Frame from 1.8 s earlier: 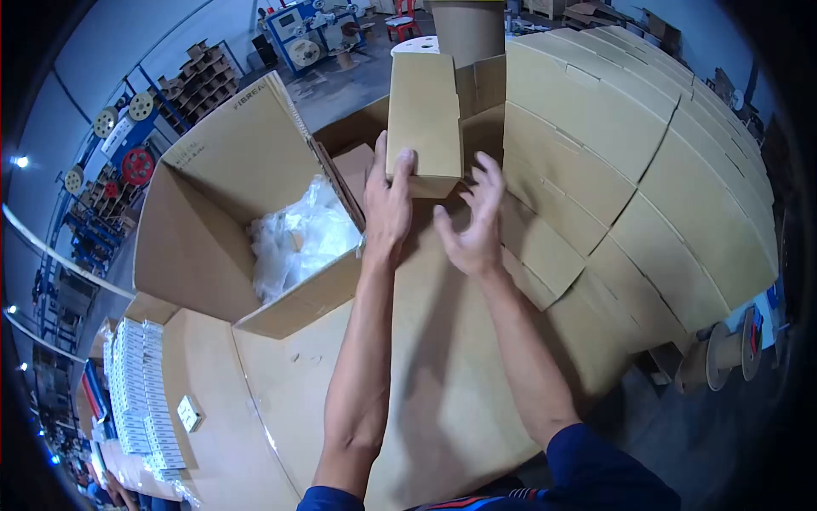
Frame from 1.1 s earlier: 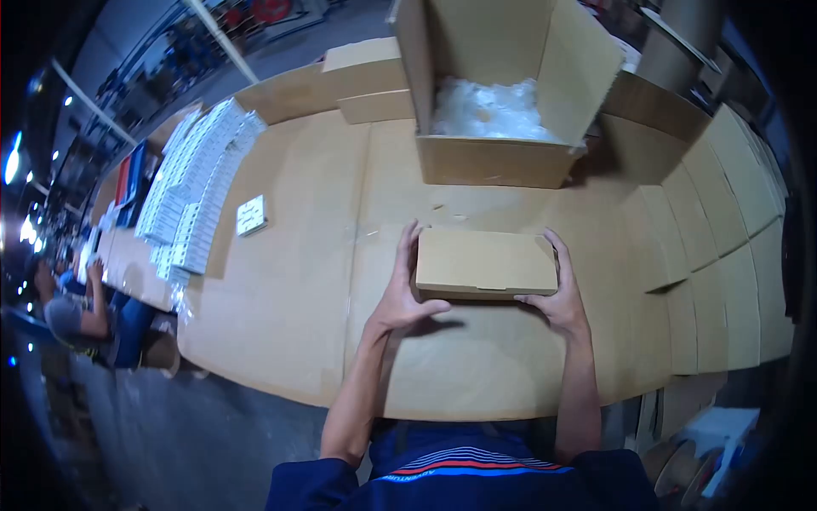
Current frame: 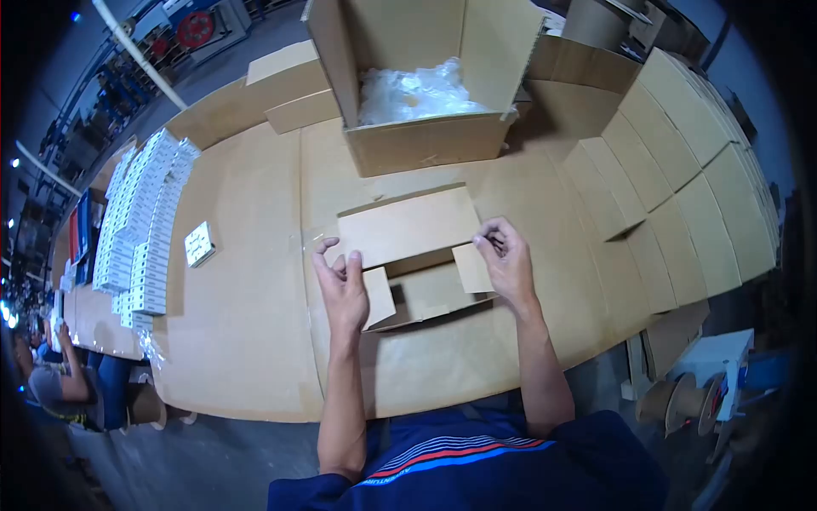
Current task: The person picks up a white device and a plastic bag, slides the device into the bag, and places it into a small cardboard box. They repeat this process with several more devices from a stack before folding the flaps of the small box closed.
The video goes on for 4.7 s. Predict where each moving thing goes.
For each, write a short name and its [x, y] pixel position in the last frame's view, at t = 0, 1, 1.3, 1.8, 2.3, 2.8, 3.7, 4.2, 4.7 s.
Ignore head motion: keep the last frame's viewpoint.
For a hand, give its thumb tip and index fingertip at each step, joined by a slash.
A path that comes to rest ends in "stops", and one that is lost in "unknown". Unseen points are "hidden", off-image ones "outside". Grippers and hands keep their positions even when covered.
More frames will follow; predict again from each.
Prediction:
small brown cardboard box: [421, 275] [437, 182] [435, 179] [439, 174] [446, 172] stops
white boxed device (first): [199, 244] [199, 244] [199, 244] [199, 244] [202, 241] [205, 235] [449, 89] [505, 66] [505, 74]
clear plastic bag (first): hidden hidden hidden hidden hidden hidden hidden [432, 86] [447, 35]
left hand: [354, 256]/[339, 242] [414, 183]/[376, 158] [372, 177]/[381, 184] [371, 195]/[367, 187] [214, 253]/[183, 253] [211, 250]/[177, 241] [396, 86]/[398, 67] [433, 76]/[432, 75] [422, 45]/[402, 25]
right hand: [472, 243]/[480, 225] [472, 176]/[486, 150] [492, 159]/[493, 151] [493, 164]/[505, 153] [329, 224]/[327, 192] [238, 254]/[229, 225] [452, 93]/[438, 83] [514, 68]/[497, 49] [494, 76]/[499, 56]

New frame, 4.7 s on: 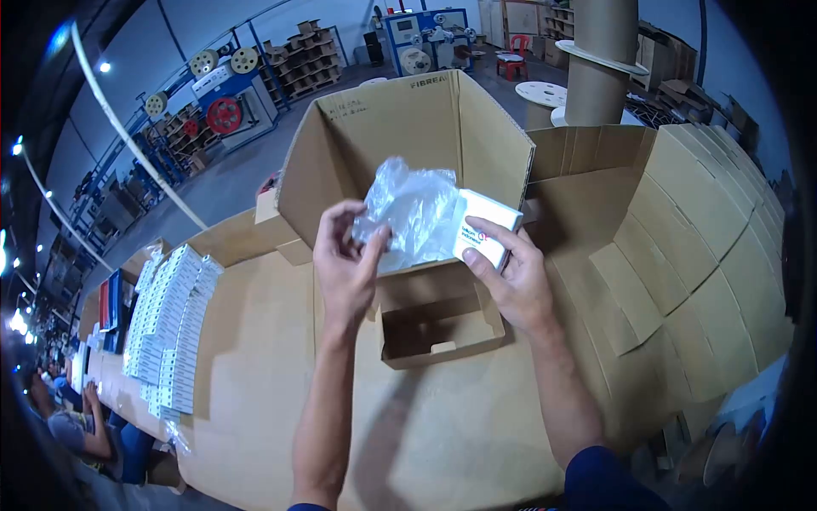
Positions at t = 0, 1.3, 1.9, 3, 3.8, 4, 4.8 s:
white boxed device (first): [485, 230] [423, 433] [424, 434] [440, 439] [440, 442] [469, 415] [364, 455]
clear plastic bag (first): [411, 211] [389, 462] [385, 454] [394, 460] [390, 439] [396, 450] [400, 451]
left hand: [385, 230]/[364, 207] [345, 450]/[363, 454] [369, 456]/[352, 446] [350, 432]/[330, 412] [402, 457]/[387, 435] [405, 465]/[391, 447] [411, 467]/[393, 441]
right hand: [461, 258]/[470, 223] [425, 452]/[424, 443] [414, 457]/[421, 449] [434, 461]/[441, 452] [439, 454]/[434, 445] [475, 428]/[468, 412] [407, 459]/[375, 444]

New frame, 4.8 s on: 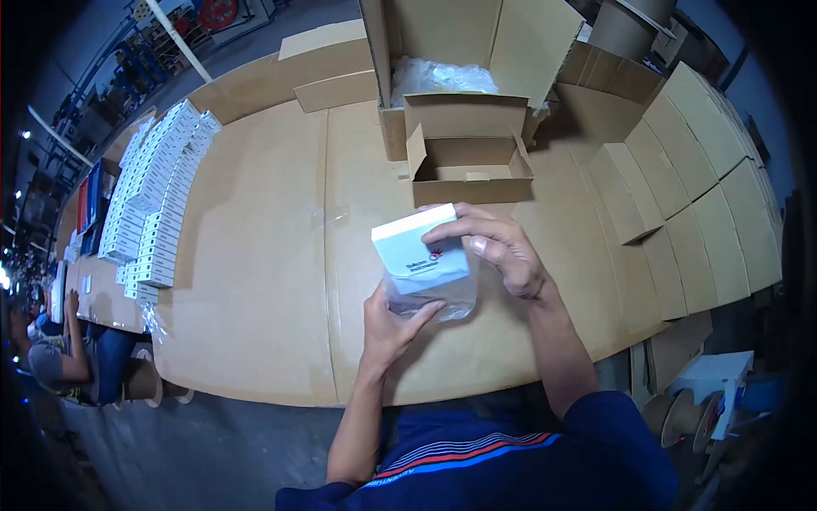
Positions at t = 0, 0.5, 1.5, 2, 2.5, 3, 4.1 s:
white boxed device (first): [421, 249] [425, 266] [430, 281] [428, 279] [426, 278] [434, 281] [501, 136]
clear plastic bag (first): [430, 284] [433, 307] [429, 280] [427, 279] [424, 276] [430, 282] [499, 133]
left hand: [443, 303]/[422, 272] [396, 284]/[412, 274] [383, 278]/[384, 241] [417, 277]/[416, 258] [390, 264]/[407, 265] [420, 281]/[412, 253] [443, 217]/[433, 172]
right hand: [476, 249]/[431, 239] [462, 253]/[431, 240] [467, 273]/[466, 251] [447, 281]/[442, 267] [449, 295]/[441, 278] [455, 293]/[449, 270] [505, 162]/[510, 150]

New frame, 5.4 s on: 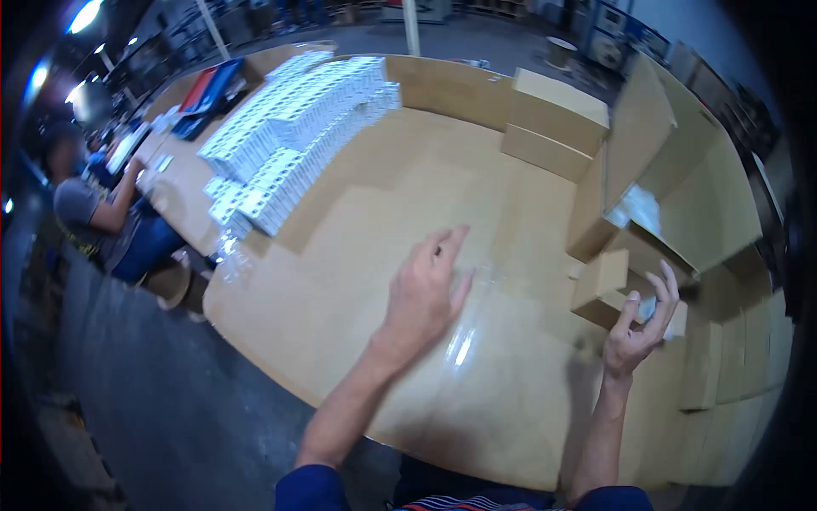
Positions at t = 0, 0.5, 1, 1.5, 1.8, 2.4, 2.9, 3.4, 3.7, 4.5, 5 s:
white boxed device (second): hidden [273, 133] [274, 133] [281, 142] [334, 174] [664, 267] [726, 201] [712, 202] [718, 212] [668, 343] [632, 388]
clear plastic bag (second): hidden hidden hidden hidden hidden hidden [624, 200] [628, 197] [690, 207] [643, 351] [595, 401]
left hand: [468, 274]/[464, 227] [274, 147]/[273, 122] [272, 138]/[278, 115] [271, 155]/[271, 139] [323, 209]/[323, 189] [635, 268]/[647, 259] [614, 196]/[611, 193] [617, 194]/[615, 182] [682, 196]/[676, 179] [638, 327]/[634, 335] [582, 378]/[573, 373]
right hand: [637, 294]/[650, 270] [341, 161]/[322, 136] [321, 136]/[297, 111] [318, 134]/[296, 102] [375, 184]/[377, 155] [662, 283]/[656, 271] [718, 214]/[712, 205] [704, 214]/[699, 207] [702, 217]/[704, 205] [668, 359]/[639, 362] [614, 407]/[600, 408]

